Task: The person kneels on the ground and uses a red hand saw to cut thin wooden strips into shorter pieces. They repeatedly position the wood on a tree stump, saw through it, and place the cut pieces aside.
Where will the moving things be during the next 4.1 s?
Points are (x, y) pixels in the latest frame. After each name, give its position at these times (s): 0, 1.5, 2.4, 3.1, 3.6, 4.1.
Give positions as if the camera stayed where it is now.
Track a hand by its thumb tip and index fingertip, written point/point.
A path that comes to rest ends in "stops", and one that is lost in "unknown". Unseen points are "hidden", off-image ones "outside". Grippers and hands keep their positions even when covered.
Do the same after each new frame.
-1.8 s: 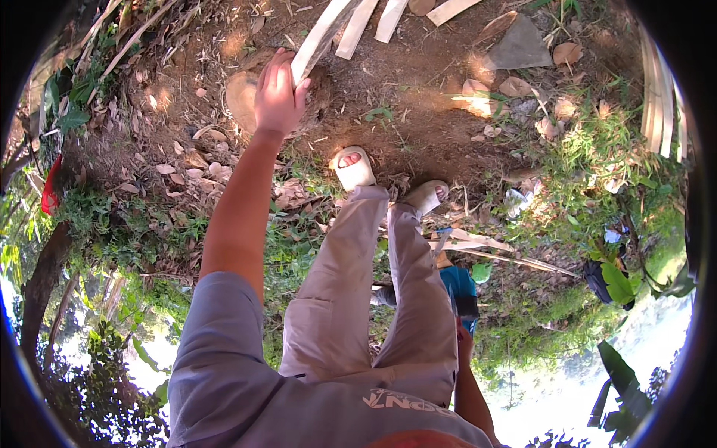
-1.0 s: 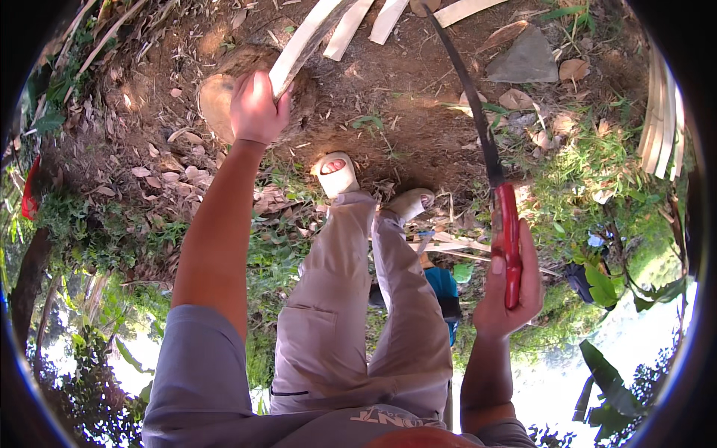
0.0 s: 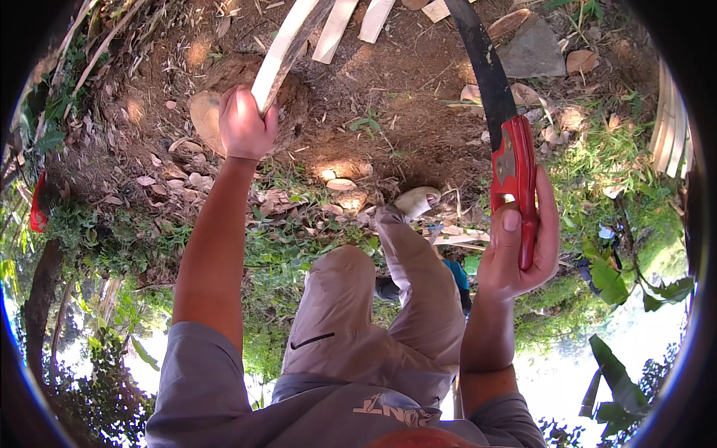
red-handled hand saw: (496, 99) outside outside outside stops
long pale wooden strip: (263, 92) (278, 94) (262, 81) (245, 108) (244, 105) (247, 99)
left hand: (271, 104)/(254, 89) (280, 108)/(265, 92) (269, 96)/(254, 89) (273, 81)/(251, 72) stops
right hand: (512, 207)/(542, 169) (400, 43)/(408, 11) (391, 37)/(398, 5) (418, 119)/(420, 100) (396, 122)/(401, 104) (502, 14)/(542, 6)

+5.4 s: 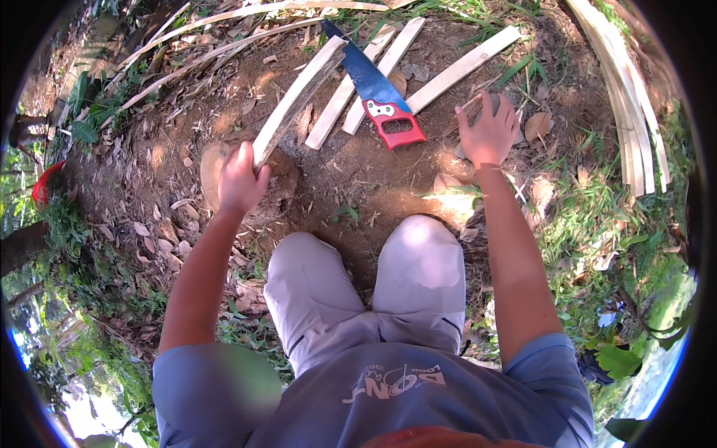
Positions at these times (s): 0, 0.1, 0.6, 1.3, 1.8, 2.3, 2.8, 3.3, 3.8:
red-handled hand saw: (372, 84) (372, 84) (372, 84) (372, 84) (372, 84) (372, 84) (372, 84) (379, 89) (378, 169)
long pale wooden strip: (260, 151) (257, 158) (274, 184) (264, 161) (233, 209) (228, 215) (221, 228) (223, 221) (224, 213)
left hand: (264, 167)/(252, 156) (262, 174)/(251, 161) (268, 196)/(260, 180) (278, 164)/(262, 157) (282, 153)/(266, 141) (274, 161)/(261, 137) (261, 176)/(243, 147) (252, 187)/(241, 158) (258, 180)/(240, 153)
right hand: (462, 111)/(487, 92) (461, 116)/(485, 95) (467, 133)/(479, 108) (468, 119)/(483, 103) (458, 127)/(484, 97) (463, 119)/(487, 90) (413, 163)/(414, 126) (406, 154)/(401, 139) (427, 218)/(427, 225)

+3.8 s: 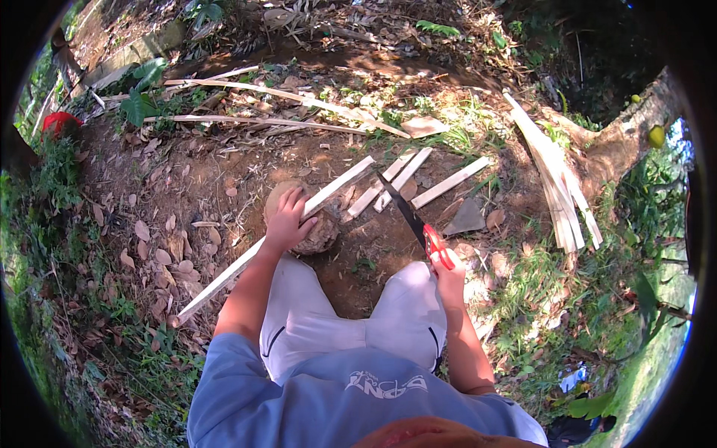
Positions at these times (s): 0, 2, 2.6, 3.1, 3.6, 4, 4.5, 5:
red-handled hand saw: (412, 218) (336, 165) (341, 175) (372, 172) (401, 219) (414, 232) (398, 234) (383, 220)
long pale wooden strip: (272, 235) (258, 250) (257, 252) (255, 246) (253, 241) (249, 244) (245, 231) (249, 245)
left hand: (313, 219)/(307, 194) (331, 210)/(328, 202) (334, 211)/(328, 204) (332, 212)/(327, 203) (336, 204)/(327, 193) (326, 181)/(316, 180) (337, 193)/(318, 191) (340, 200)/(325, 193)
right hand: (434, 255)/(433, 260) (370, 192)/(365, 205) (361, 208)/(361, 192) (406, 214)/(402, 200) (436, 269)/(433, 255) (445, 285)/(444, 269) (433, 283)/(433, 268) (413, 268)/(419, 249)

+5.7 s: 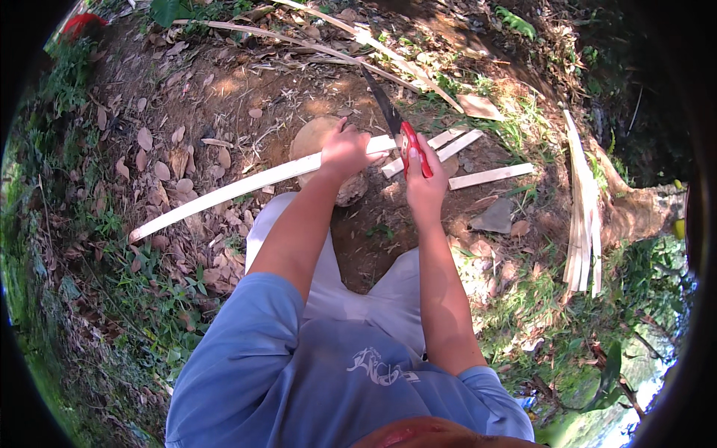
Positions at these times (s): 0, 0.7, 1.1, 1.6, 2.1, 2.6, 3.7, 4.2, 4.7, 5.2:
red-handled hand saw: (392, 115) (387, 116) (387, 117) (391, 133) (426, 202) (444, 204) (425, 225) (422, 211) (425, 162) (395, 112)
left hand: (384, 157)/(361, 146) (385, 155)/(363, 146) (383, 155)/(361, 144) (385, 155)/(361, 146) (385, 155)/(360, 145) (382, 162)/(372, 149) (372, 175)/(378, 162) (368, 157)/(359, 140) (369, 158)/(361, 146) (376, 157)/(371, 142)
right hand: (412, 150)/(419, 136) (407, 149)/(413, 135) (405, 155)/(409, 141) (418, 171)/(419, 155) (456, 255)/(459, 233) (464, 273)/(469, 252) (439, 285)/(446, 265) (434, 267)/(445, 245) (440, 205)/(449, 183) (415, 119)/(416, 116)

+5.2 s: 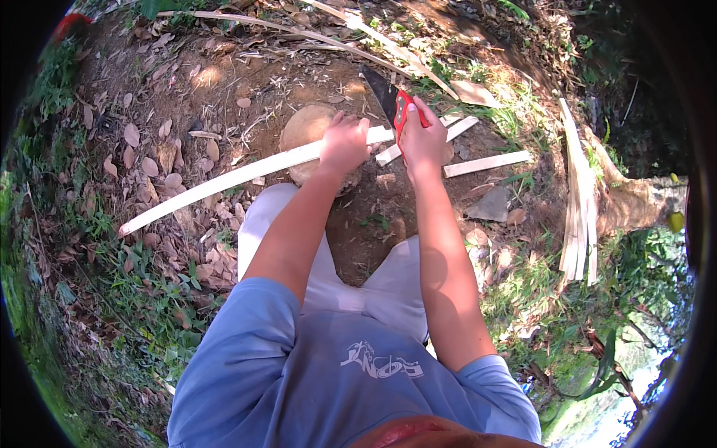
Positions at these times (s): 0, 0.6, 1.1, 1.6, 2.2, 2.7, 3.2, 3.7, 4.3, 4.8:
red-handled hand saw: (389, 99) (376, 99) (397, 136) (427, 207) (448, 197) (386, 110) (379, 93) (381, 90) (378, 89) (385, 104)
right hand: (409, 106)/(410, 102) (395, 104)/(395, 100) (424, 152)/(421, 140) (466, 254)/(466, 223) (482, 247)/(484, 224) (400, 146)/(405, 131) (397, 119)/(398, 107) (403, 104)/(403, 98) (397, 113)/(399, 104) (402, 127)/(404, 117)

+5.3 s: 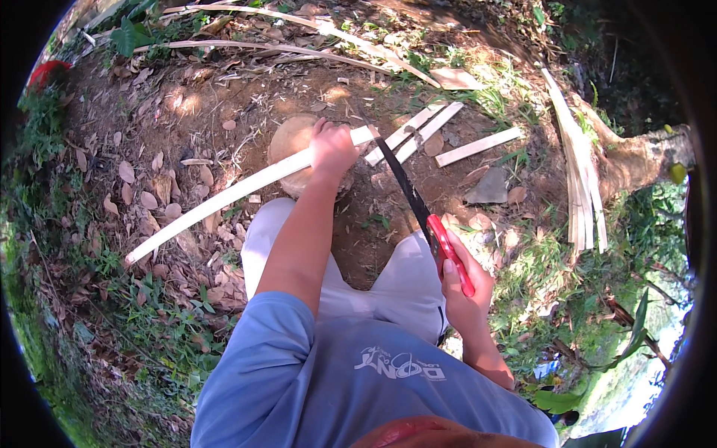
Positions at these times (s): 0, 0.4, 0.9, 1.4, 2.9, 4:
red-handled hand saw: (417, 204) (376, 129) (368, 106) (357, 108) (369, 126) (407, 195)
long pale wooden strip: (249, 186) (250, 185) (245, 187) (237, 195) (245, 189) (255, 185)
right hand: (444, 259)/(447, 232) (400, 165)/(402, 146) (380, 135)/(385, 119) (381, 138)/(384, 124) (392, 170)/(395, 150) (434, 260)/(437, 236)

